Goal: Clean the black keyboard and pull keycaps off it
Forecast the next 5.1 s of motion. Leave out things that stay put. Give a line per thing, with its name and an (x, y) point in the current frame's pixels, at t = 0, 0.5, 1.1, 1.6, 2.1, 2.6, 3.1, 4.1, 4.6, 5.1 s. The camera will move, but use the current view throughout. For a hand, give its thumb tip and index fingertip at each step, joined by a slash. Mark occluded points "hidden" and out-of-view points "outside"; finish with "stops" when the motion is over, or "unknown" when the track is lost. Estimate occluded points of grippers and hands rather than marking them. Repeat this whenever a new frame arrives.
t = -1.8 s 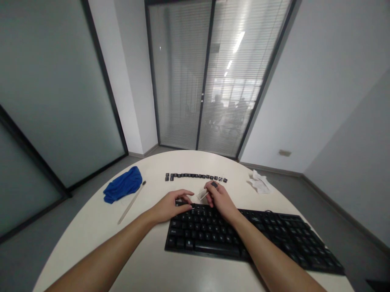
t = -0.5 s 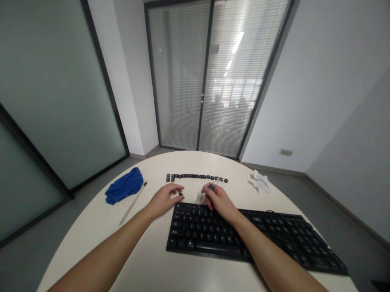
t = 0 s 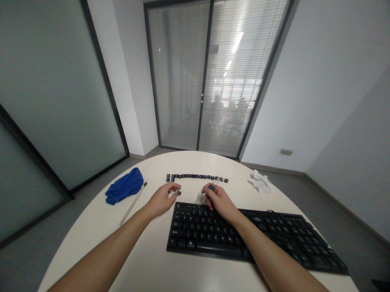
wire keycap puller: (209, 190) (209, 190) (209, 190) (209, 189) (209, 190) (209, 190) (208, 190) (203, 199) (205, 198) (205, 196)
black keycap: (179, 193) (178, 192) (178, 192) (178, 189) (176, 180) stops
left hand: (177, 194)/(181, 190) (176, 192)/(178, 192) (176, 194)/(180, 192) (177, 191)/(180, 190) (177, 181)/(177, 181) (176, 180)/(176, 178) (170, 181)/(173, 177) (191, 208)/(197, 208) (195, 213)/(200, 212) (197, 213)/(201, 213)
right hand: (204, 187)/(203, 194) (203, 187)/(203, 194) (203, 187)/(202, 194) (202, 187)/(201, 194) (202, 187)/(201, 194) (202, 187)/(201, 194) (202, 188)/(201, 194) (193, 202)/(194, 209) (195, 199)/(197, 208) (196, 195)/(197, 205)

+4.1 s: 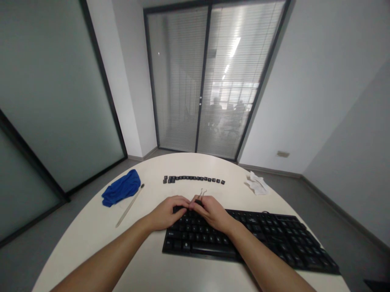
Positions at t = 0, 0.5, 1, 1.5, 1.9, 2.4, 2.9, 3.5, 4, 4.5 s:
wire keycap puller: (199, 200) (201, 199) (202, 197) (205, 195) stops
black keycap: hidden hidden hidden hidden (193, 207) (183, 197) (180, 199) (181, 199) (180, 197) (179, 196)
left hand: (188, 210)/(194, 210) (191, 215)/(196, 214) (193, 214)/(197, 215) (193, 212)/(195, 215) (191, 211)/(195, 210) (181, 199)/(185, 196) (178, 197)/(180, 193) (182, 199)/(184, 196) (179, 200)/(182, 194) (178, 197)/(182, 195)
right hand: (190, 204)/(191, 211) (192, 200)/(193, 209) (193, 196)/(194, 207) (198, 190)/(199, 202) stops

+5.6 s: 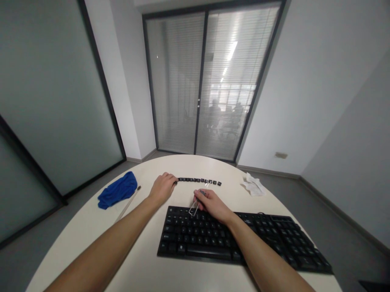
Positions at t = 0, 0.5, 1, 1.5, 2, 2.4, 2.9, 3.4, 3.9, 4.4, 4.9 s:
left hand: (176, 184)/(179, 183) (172, 184)/(176, 183) (178, 185)/(180, 184) (188, 204)/(192, 206) (189, 206)/(193, 209) (189, 206)/(193, 208) (191, 212)/(195, 214) (192, 215)/(195, 214) (191, 212)/(193, 209) (189, 207)/(194, 203) (189, 204)/(192, 205)
right hand: (194, 190)/(194, 202) (194, 190)/(194, 203) (196, 190)/(194, 201) (194, 195)/(194, 205) (194, 194)/(194, 205) (190, 200)/(192, 210) (192, 197)/(194, 208) (193, 195)/(195, 207) (193, 197)/(193, 206) (191, 200)/(192, 207) (195, 191)/(197, 199)

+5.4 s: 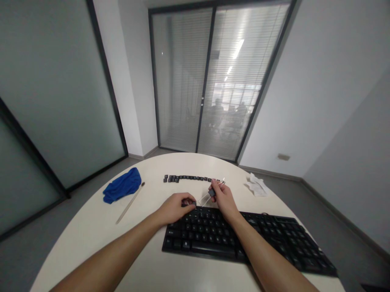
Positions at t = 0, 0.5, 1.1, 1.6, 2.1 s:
wire keycap puller: (212, 191) (208, 194) (216, 202) stops
black keycap: (191, 202) (185, 193) (185, 194) (184, 192) (183, 183)
left hand: (194, 206)/(197, 203) (186, 195)/(188, 193) (184, 194)/(186, 192) (182, 192)/(185, 190) (184, 183)/(185, 186)
right hand: (211, 179)/(209, 190) (203, 185)/(206, 194) (212, 197)/(211, 200) (211, 204)/(209, 206) (210, 204)/(209, 208)

